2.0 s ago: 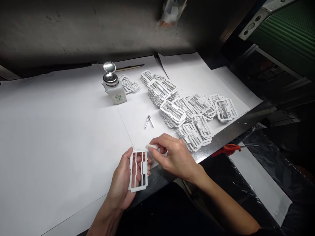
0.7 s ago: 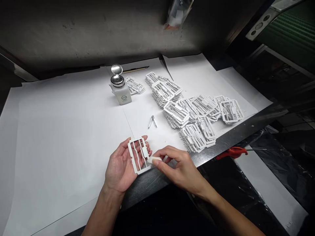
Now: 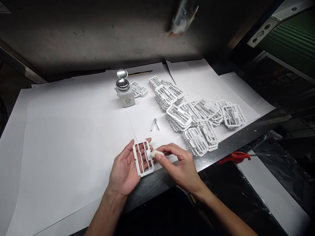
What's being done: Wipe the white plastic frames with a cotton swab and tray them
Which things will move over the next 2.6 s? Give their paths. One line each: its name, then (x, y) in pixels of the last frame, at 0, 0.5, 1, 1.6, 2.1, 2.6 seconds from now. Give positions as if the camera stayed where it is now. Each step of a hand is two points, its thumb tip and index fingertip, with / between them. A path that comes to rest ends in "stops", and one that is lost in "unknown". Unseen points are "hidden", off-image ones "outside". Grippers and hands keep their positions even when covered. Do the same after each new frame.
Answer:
white cotton swab: (157, 153) (139, 170) (146, 150) (162, 170) (154, 170) (165, 165)
white plastic frame: (143, 158) (148, 160) (148, 167) (143, 158) stops
left hand: (137, 143)/(150, 139) (136, 143)/(152, 140) (140, 147)/(153, 149) (136, 141)/(151, 143) (134, 139)/(148, 142) (136, 138)/(150, 140)
right hand: (158, 157)/(155, 155) (141, 173)/(137, 168) (152, 148)/(149, 146) (164, 172)/(160, 172) (156, 175)/(153, 175) (164, 167)/(161, 165)

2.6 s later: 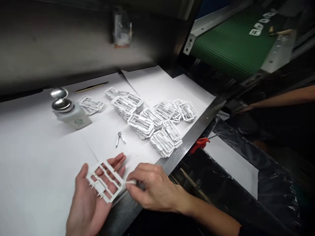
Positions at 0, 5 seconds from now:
loose bunch of white plastic frames: (175, 111) (89, 137)
left hand: (93, 164)/(114, 159) (69, 131)/(86, 124)

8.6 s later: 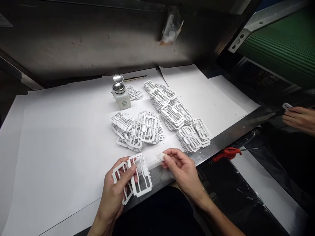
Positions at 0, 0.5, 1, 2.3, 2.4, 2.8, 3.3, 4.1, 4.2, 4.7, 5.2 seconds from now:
white cotton swab: (161, 157) (150, 154) (156, 179) (152, 192) (152, 193) (154, 188) (150, 180) (145, 161) (141, 167) (137, 170) (141, 177)
white plastic frame: (122, 182) (125, 185) (123, 179) (125, 182) (125, 183) (125, 184) (128, 183) (132, 184) (132, 182) (126, 178) (121, 175)
white plastic frame: (140, 174) (143, 178) (141, 172) (141, 170) (141, 171) (143, 169) (127, 181) (131, 182) (132, 181) (126, 177) (121, 175)
left hand: (136, 164)/(136, 160) (139, 169)/(139, 166) (136, 166)/(135, 161) (119, 159)/(130, 158) (118, 160)/(129, 159) (117, 160)/(131, 158) (119, 164)/(133, 158) (124, 162)/(135, 161) (122, 161)/(134, 158) (115, 159)/(129, 155) (108, 157)/(122, 153)
right hand: (165, 157)/(164, 155) (149, 156)/(147, 153) (159, 181)/(153, 179) (151, 180)/(152, 191) (151, 180)/(152, 191) (154, 184)/(160, 194) (154, 178)/(151, 178) (145, 164)/(143, 160) (143, 168)/(140, 163) (141, 175)/(135, 172) (145, 180)/(140, 179)

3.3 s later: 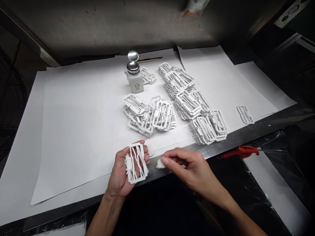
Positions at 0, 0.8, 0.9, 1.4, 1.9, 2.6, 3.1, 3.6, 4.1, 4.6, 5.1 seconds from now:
white cotton swab: (160, 164) (155, 146) (152, 151) (148, 154) (151, 161) (137, 169) (151, 151) (155, 151) (160, 168) (145, 172) (155, 147)
white plastic frame: (137, 164) (141, 165) (141, 164) (136, 159) (131, 156) (128, 155) (124, 149) (127, 138) (125, 162) (126, 158) (127, 159)
white plastic frame: (137, 162) (140, 164) (141, 163) (136, 159) (131, 156) (128, 154) (124, 148) hidden hidden hidden hidden
left hand: (130, 146)/(143, 142) (134, 145)/(145, 145) (132, 143)/(144, 143) (126, 141)/(139, 139) (120, 138)/(133, 136) (115, 139)/(127, 136) (132, 135)/(132, 127) (141, 132)/(135, 118) (134, 148)/(137, 142) (139, 146)/(136, 143) (140, 148)/(138, 144)
right hand: (164, 163)/(161, 163) (156, 149)/(154, 144) (154, 152)/(150, 147) (151, 159)/(145, 155) (155, 164)/(150, 162) (144, 173)/(137, 170) (153, 146)/(154, 152) (157, 143)/(156, 148) (154, 158)/(157, 164) (149, 176)/(144, 167) (158, 153)/(154, 147)

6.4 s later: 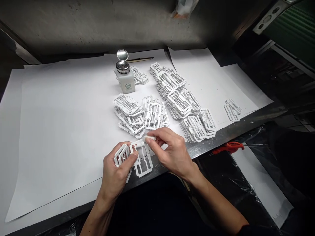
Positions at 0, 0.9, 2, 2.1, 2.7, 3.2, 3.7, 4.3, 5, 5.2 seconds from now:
white cotton swab: (149, 138) (155, 175) (153, 142) (152, 143) (141, 156) (133, 177) (150, 171) (133, 180) (145, 163) (158, 141)
white plastic frame: (123, 159) (121, 156) (125, 172) (126, 171) (122, 170) (116, 167) (116, 167) (116, 165) (116, 167) (118, 164)
white plastic frame: (142, 158) (143, 153) (130, 164) (131, 164) (131, 160) (127, 157) (125, 157) (121, 158) (116, 164) (118, 162)
left hand: (137, 153)/(134, 148) (136, 147)/(134, 142) (125, 152)/(136, 149) (125, 152)/(136, 149) (122, 150)/(130, 140) (120, 148)/(123, 138) (115, 148)/(118, 137) (107, 152)/(115, 136) (114, 149)/(118, 136) (113, 146)/(119, 136)
right hand: (152, 141)/(147, 137) (150, 166)/(157, 175) (154, 143)/(150, 139) (153, 144)/(150, 140) (143, 158)/(139, 154) (137, 178)/(133, 179) (149, 166)/(151, 170) (123, 182)/(127, 178) (143, 152)/(143, 156) (158, 131)/(158, 138)

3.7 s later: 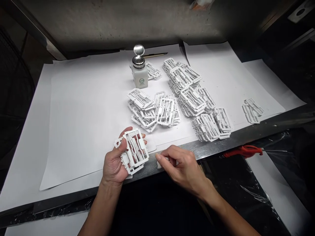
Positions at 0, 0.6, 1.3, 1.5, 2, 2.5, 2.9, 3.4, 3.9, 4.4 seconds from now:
white cotton swab: (159, 163) (143, 169) (156, 155) (169, 136) (169, 131) (179, 147) (163, 176) (142, 138) (143, 136) (150, 129)
white plastic frame: (128, 156) (128, 154) (128, 156) (129, 154) (132, 155) (135, 154) (135, 158) (138, 164) stops
white plastic frame: (136, 147) (133, 148) (128, 154) (129, 152) (132, 153) (135, 152) hidden hidden hidden hidden
white plastic frame: (166, 111) (166, 111) (166, 111) (165, 110) (165, 109) (163, 126) (142, 154) (143, 158) stops
left hand: (128, 139)/(131, 129) (121, 141)/(128, 127) (127, 139)/(130, 127) (125, 137)/(131, 128) (134, 138)/(137, 130) (138, 139)/(141, 131) (133, 144)/(145, 135) (139, 148)/(144, 141) (138, 144)/(145, 143) (139, 144)/(146, 147)
right hand: (159, 158)/(160, 163) (135, 170)/(138, 167) (154, 144)/(154, 149) (169, 126)/(168, 133) (171, 120)/(169, 127) (172, 134)/(170, 137) (155, 158)/(155, 166) (145, 140)/(141, 133) (142, 137)/(139, 135) (150, 132)/(147, 128)

